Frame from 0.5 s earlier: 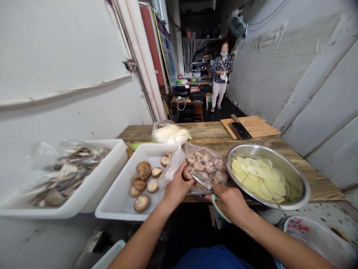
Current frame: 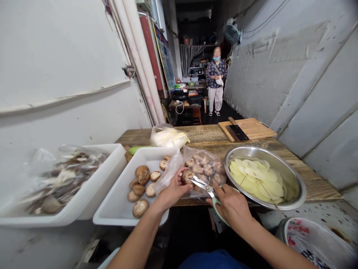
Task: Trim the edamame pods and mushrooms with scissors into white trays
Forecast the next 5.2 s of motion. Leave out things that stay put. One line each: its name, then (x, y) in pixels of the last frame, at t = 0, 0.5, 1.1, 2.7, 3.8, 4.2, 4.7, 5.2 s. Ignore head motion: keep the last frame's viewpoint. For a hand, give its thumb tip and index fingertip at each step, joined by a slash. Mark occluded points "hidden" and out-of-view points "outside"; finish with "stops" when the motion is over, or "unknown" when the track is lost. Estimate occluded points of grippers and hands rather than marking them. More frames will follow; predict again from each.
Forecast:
green-handled scissors: (211, 194) (211, 201) (204, 185) (213, 194) (208, 191) (205, 189) (206, 192) (208, 188)
brown shiitake mushroom: (187, 177) (187, 183) (163, 203) hidden hidden hidden hidden hidden
brown shiitake mushroom: hidden hidden hidden (193, 165) (182, 169) (182, 171) (183, 175) (183, 171)
left hand: (194, 187)/(188, 169) (190, 195)/(194, 178) (162, 218)/(169, 188) (195, 171)/(194, 161) (188, 173)/(183, 161) (187, 178)/(185, 163) (187, 181)/(186, 169) (187, 179)/(182, 168)
right hand: (213, 199)/(213, 186) (204, 206)/(210, 202) (200, 173)/(194, 190) (205, 189)/(203, 199) (204, 194)/(206, 189) (203, 195)/(206, 182) (205, 195)/(209, 193) (208, 196)/(211, 189)

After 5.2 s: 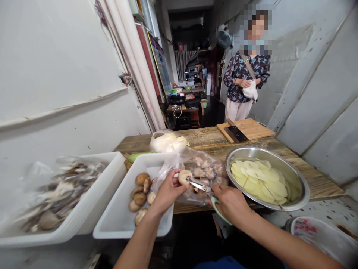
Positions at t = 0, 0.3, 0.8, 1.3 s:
green-handled scissors: (210, 193) (212, 197) (219, 186) (213, 187)
left hand: (189, 185)/(184, 173) (189, 178)/(188, 173) (180, 170)/(178, 174) (184, 175)/(182, 179)
right hand: (211, 201)/(213, 193) (209, 204)/(211, 201) (219, 193)/(220, 181) (213, 191)/(213, 179)

